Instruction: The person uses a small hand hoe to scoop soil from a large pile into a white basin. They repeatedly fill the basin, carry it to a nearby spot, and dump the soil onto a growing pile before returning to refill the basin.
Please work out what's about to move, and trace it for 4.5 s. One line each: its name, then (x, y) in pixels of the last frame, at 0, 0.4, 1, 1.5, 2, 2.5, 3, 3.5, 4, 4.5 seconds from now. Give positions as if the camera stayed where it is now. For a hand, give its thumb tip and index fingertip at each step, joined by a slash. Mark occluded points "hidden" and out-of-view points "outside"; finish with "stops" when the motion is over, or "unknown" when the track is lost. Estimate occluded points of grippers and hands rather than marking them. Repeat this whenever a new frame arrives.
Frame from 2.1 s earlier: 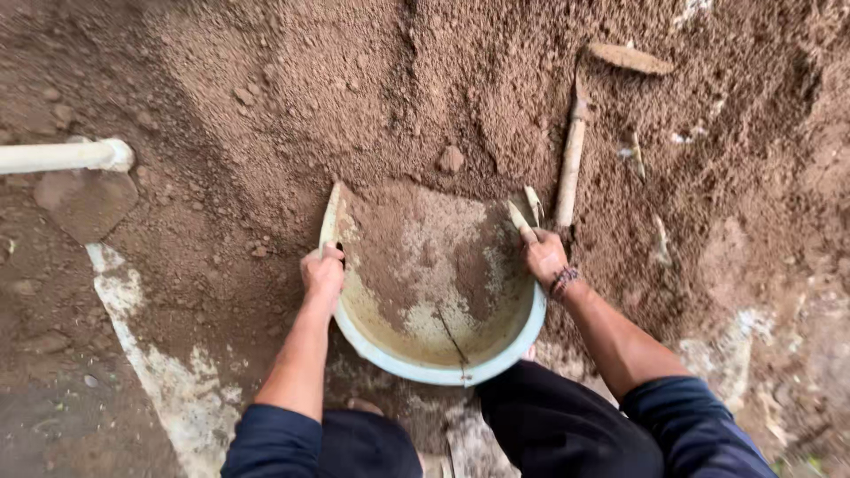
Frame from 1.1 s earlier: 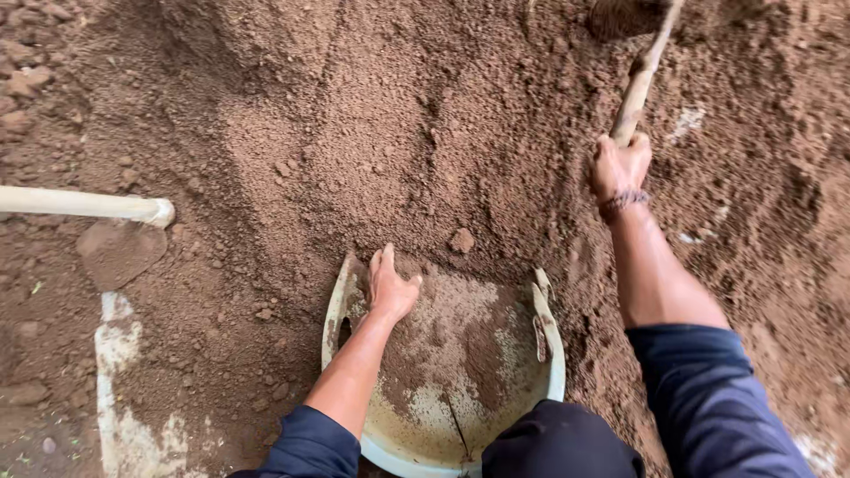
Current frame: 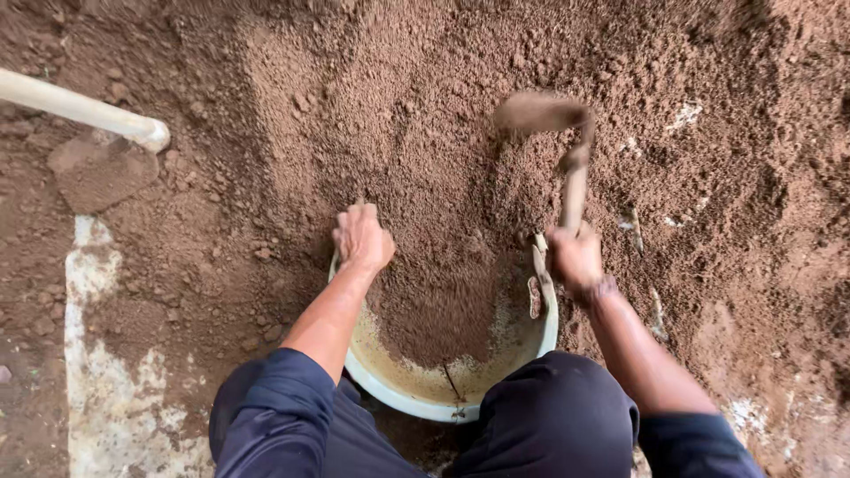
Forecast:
white cut-open plastic basin: (445, 325) (452, 291) (429, 266) (391, 277) stops
small hand hoe with wooden handle: (576, 162) (533, 159) (423, 1) (413, 149) outside (421, 173) outside (425, 197) outside (455, 241)
left hand: (374, 240)/(366, 222) (350, 228)/(330, 218) (332, 186)/(301, 172) (313, 156)/(292, 143) (322, 161)/(295, 146) (321, 159)/(298, 154) (332, 188)/(301, 175) (329, 199)/(327, 196) (317, 160)/(287, 145) (353, 215)/(351, 219)
right hand: (552, 231)/(554, 233) (530, 229)/(531, 234) (438, 77)/(442, 76) (470, 212)/(468, 208) outside (467, 238)/(467, 234) (469, 75)/(467, 78) (496, 251)/(488, 246) (432, 51)/(436, 55) (506, 299)/(503, 285)

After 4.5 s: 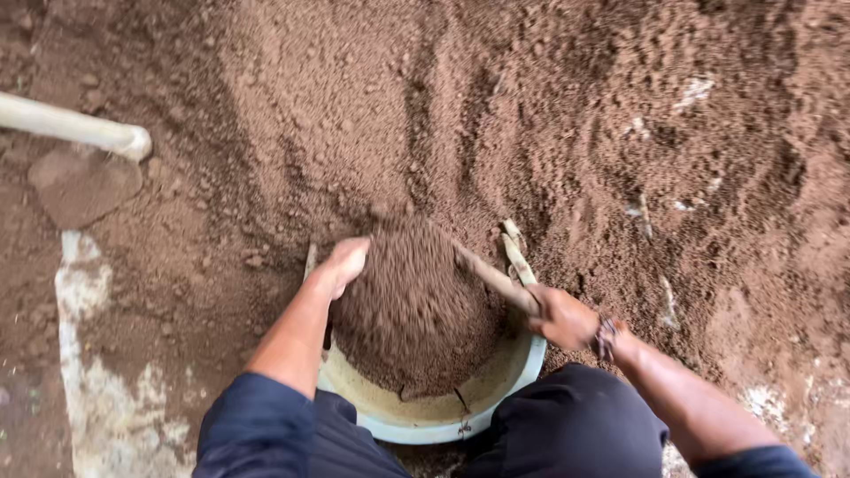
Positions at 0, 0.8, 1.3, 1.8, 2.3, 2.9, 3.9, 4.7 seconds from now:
small hand hoe with wooden handle: (475, 266) (529, 227) (529, 227) (529, 227) (529, 227) (544, 202) outside outside
left hand: (367, 238)/(364, 241) (428, 190)/(409, 175) (427, 191)/(404, 169) (423, 195)/(398, 170) (434, 206)/(412, 183) (445, 201)/(418, 168) (423, 212)/(401, 166) (429, 209)/(404, 161)
right hand: (528, 321)/(525, 306) (462, 171)/(458, 149) (472, 179)/(470, 182) (462, 185)/(462, 184) (472, 192)/(474, 191) (545, 256)/(549, 259) (604, 58)/(610, 46) (616, 14)/(612, 5)

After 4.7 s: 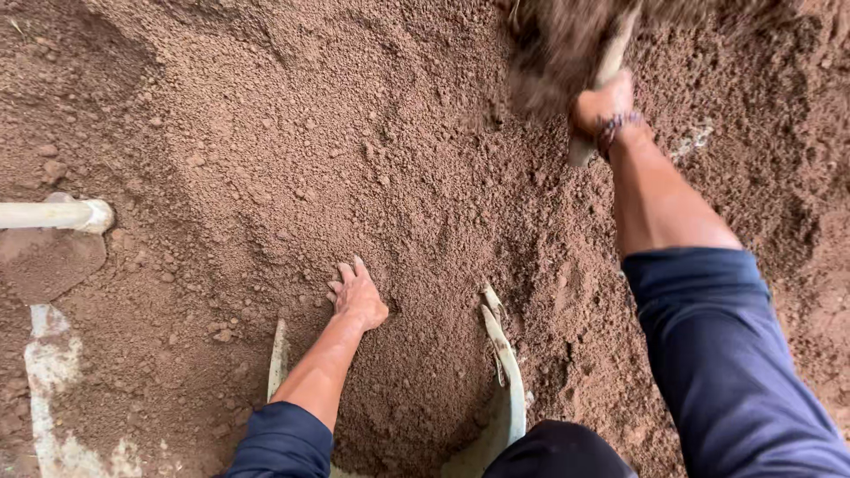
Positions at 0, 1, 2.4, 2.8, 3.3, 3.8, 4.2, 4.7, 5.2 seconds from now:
small hand hoe with wooden handle: (619, 37) (522, 191) (707, 116) (568, 170) (627, 144) (608, 196) (633, 188) stops
dark soil-covered stone: hidden hidden hidden hidden hidden (410, 264) (410, 264) (404, 240) (399, 327)
left hand: (373, 313)/(351, 255) (354, 257)/(343, 238) (326, 343)/(298, 318) (342, 318)/(313, 295) (336, 340)/(305, 315) (340, 341)/(309, 310) (340, 354)/(306, 321) (346, 346)/(314, 312) (407, 326)/(376, 278)
right hand: (588, 107)/(585, 96) (515, 257)/(518, 239) (607, 197)/(633, 182) (577, 262)/(582, 250) (587, 223)/(603, 210) (537, 247)/(575, 233) (473, 149)/(461, 132) (435, 227)/(440, 210) (425, 297)/(416, 257)

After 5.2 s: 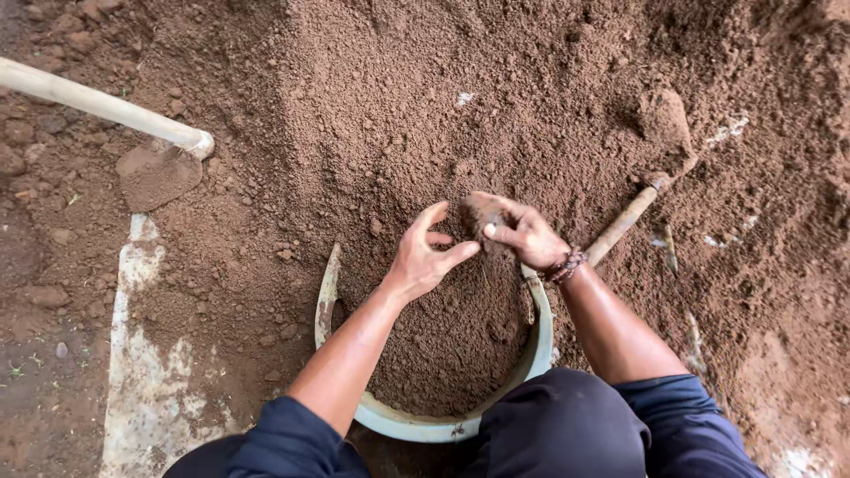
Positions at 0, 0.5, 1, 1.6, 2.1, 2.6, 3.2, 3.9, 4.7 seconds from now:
small hand hoe with wooden handle: (657, 182) (657, 182) (657, 182) (657, 182) (657, 182) (657, 182) (714, 153) (717, 20) (556, 178)
dark soil-covered stone: (487, 218) (549, 227) (630, 293) hidden hidden hidden hidden hidden hidden
left hand: (469, 250)/(437, 211) (518, 216)/(498, 205) (530, 190)/(497, 179) (649, 198)/(609, 183) unknown
right hand: (487, 226)/(477, 195) (504, 250)/(519, 207) (567, 283)/(559, 257) outside outside (784, 195)/(797, 182) (685, 202)/(717, 204) (680, 83)/(697, 75) (605, 242)/(609, 224)

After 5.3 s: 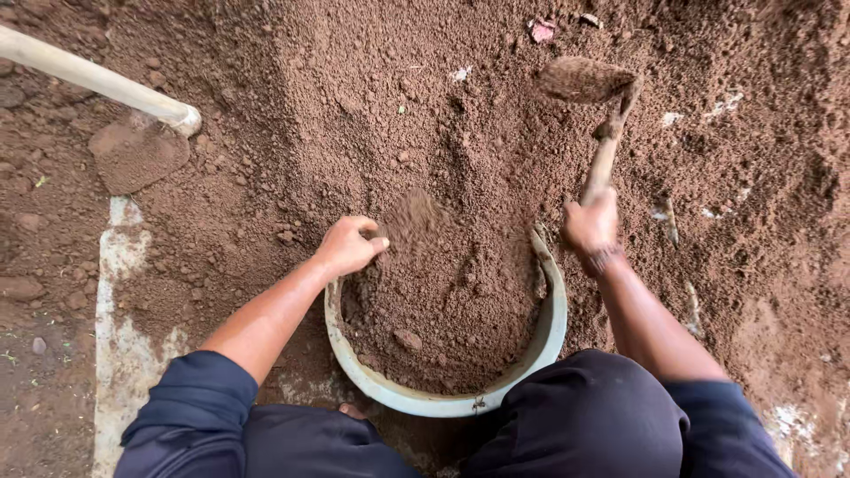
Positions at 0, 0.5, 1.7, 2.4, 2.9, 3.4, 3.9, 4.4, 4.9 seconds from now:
white cut-open plastic basin: (445, 323) (445, 323) (463, 320) (469, 311) (424, 317) (350, 350) (292, 335) (155, 315) (10, 237)
small hand hoe with wooden handle: (611, 129) (522, 238) (541, 144) (541, 144) (541, 144) hidden hidden hidden hidden
left hand: (388, 245)/(379, 231) (391, 251)/(373, 228) (372, 272)/(369, 275) (374, 303)/(355, 293) (325, 375)/(308, 368) (261, 423)/(254, 431) (212, 435)/(200, 447) (39, 407)/(38, 419) outside
right hand: (572, 212)/(586, 201) (573, 326)/(579, 299) (541, 268)/(546, 281) (542, 282)/(537, 280) (490, 262)/(489, 264) (371, 268)/(379, 270) (311, 245)/(324, 241) (164, 226)/(178, 223) (21, 151)/(43, 151)

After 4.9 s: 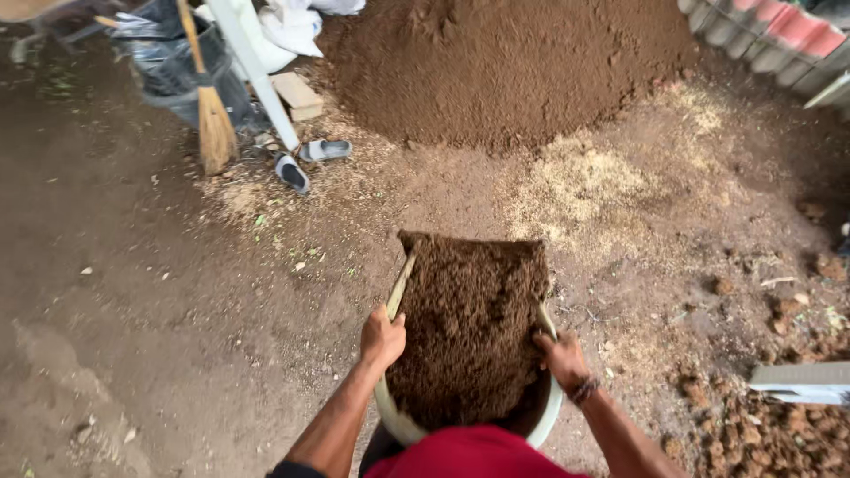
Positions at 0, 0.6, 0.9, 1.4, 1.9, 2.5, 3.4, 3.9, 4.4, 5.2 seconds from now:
white cut-open plastic basin: (470, 348) (474, 239) (471, 192) (466, 113) (429, 153) (448, 153) (435, 434) outside outside outside
left hand: (401, 315)/(385, 311) (426, 185)/(412, 185) (424, 149)/(408, 148) (409, 59)/(413, 65) (362, 114)/(368, 121) (413, 108)/(413, 105) (496, 388)/(492, 379) outside outside outside
right hand: (535, 332)/(535, 333) (540, 234)/(535, 242) (538, 189)/(529, 198) (530, 84)/(523, 93) (507, 125)/(496, 135) (508, 175)/(501, 189) outside outside outside outside

